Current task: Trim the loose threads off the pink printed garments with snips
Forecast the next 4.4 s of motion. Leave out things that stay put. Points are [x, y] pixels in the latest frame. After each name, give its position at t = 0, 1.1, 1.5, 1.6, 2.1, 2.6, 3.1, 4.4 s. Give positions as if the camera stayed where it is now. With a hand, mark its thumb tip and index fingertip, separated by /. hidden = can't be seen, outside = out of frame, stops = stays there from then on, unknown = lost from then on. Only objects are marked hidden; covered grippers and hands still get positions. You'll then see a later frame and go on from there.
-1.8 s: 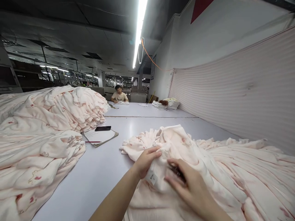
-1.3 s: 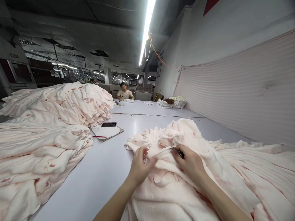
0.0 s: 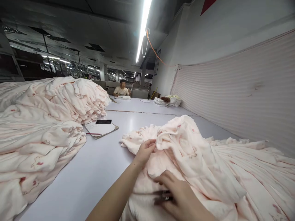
black thread snips: [163, 196] [167, 172] [160, 168] [160, 170] [156, 179] [166, 157] [169, 154] [160, 169]
bunch of pink printed garments: [180, 163] [176, 168] [177, 168] [177, 168] [176, 170] [177, 167] stops
left hand: [157, 144]/[159, 141] [146, 169]/[147, 168] [148, 171]/[151, 168] [148, 170]/[151, 172] [148, 149]/[150, 151] [149, 165]/[148, 168] [156, 155]/[156, 159] [151, 169]/[151, 163]
right hand: [166, 189]/[159, 181] [158, 173]/[157, 166] [158, 169]/[152, 163] [158, 168]/[152, 161] [155, 183]/[152, 179] [160, 156]/[161, 160] [165, 156]/[165, 154] [158, 167]/[154, 166]

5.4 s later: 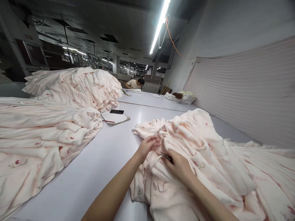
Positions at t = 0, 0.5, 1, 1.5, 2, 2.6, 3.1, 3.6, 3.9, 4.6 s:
black thread snips: [167, 158] [175, 145] [170, 164] [188, 151] [173, 180] [164, 164] [182, 156] [171, 154] [155, 192] [172, 148]
left hand: [157, 142]/[158, 141] [162, 151]/[164, 147] [147, 173]/[147, 166] [163, 169]/[160, 155] [166, 153]/[165, 146] [151, 169]/[147, 158] [157, 154]/[157, 148] [159, 152]/[162, 155] [157, 140]/[162, 144] [161, 156]/[164, 156]
right hand: [165, 158]/[165, 160] [170, 149]/[168, 147] [166, 164]/[167, 168] [183, 150]/[184, 152] [169, 180]/[161, 173] [166, 165]/[162, 161] [172, 153]/[168, 151] [170, 154]/[168, 153] [161, 178]/[156, 178] [170, 148]/[169, 148]

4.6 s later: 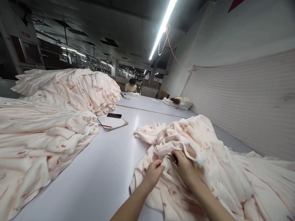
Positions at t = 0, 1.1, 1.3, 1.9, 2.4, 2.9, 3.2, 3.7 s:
black thread snips: [175, 158] [173, 164] [170, 167] [174, 165] [171, 164] [171, 162] [178, 162] hidden
left hand: [164, 167]/[167, 167] [168, 163]/[172, 164] [168, 163]/[172, 163] [167, 162]/[172, 162] [167, 163]/[172, 161] [168, 163]/[173, 163] [170, 164]/[174, 164] [147, 150]/[149, 150]
right hand: [173, 158]/[172, 158] [172, 165]/[169, 157] [173, 167]/[166, 161] [174, 169]/[171, 160] [176, 167]/[172, 158] [175, 164]/[172, 158] [178, 166]/[175, 159] unknown

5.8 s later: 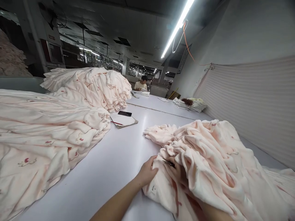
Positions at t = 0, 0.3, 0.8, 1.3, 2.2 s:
black thread snips: [170, 163] [180, 157] [179, 157] [176, 164] [182, 161]
bunch of pink printed garments: [203, 169] [208, 170] [208, 170] [209, 168] [212, 172]
left hand: [159, 172]/[161, 161] [163, 168]/[168, 166] [164, 169]/[163, 158] [169, 165]/[170, 163] [167, 157]/[170, 157]
right hand: [166, 160]/[167, 159] [177, 156]/[175, 156] [177, 157]/[176, 159] [175, 165]/[172, 164] [180, 160]/[178, 161]

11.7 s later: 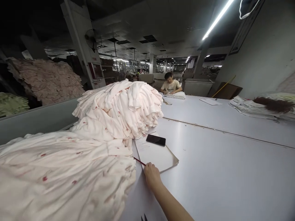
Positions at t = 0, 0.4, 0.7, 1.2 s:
black thread snips: hidden [145, 172] [143, 157] [144, 157]
red pencil: [140, 161] [160, 147] [157, 140] [153, 144]
right hand: [147, 170]/[146, 169] [161, 148]/[158, 148] [147, 141]/[147, 144] [144, 144]/[145, 148]

